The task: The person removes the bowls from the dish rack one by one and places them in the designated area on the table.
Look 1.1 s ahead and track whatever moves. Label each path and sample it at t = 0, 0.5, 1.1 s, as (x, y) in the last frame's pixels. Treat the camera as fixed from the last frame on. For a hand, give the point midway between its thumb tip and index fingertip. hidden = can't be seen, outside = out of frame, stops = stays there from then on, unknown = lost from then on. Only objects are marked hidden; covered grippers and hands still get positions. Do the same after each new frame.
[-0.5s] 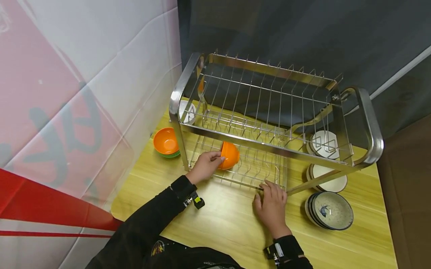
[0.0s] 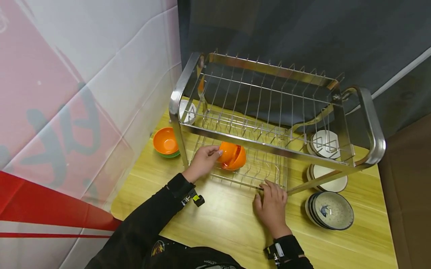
orange plastic bowl: (227, 153) (219, 150) (210, 158)
left hand: (228, 152) (220, 150) (210, 165)

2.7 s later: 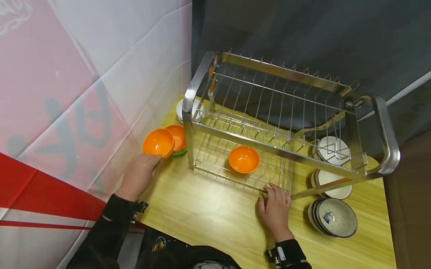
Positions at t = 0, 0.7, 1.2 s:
orange plastic bowl: (158, 143) (165, 166) (170, 168)
left hand: (166, 163) (171, 182) (178, 161)

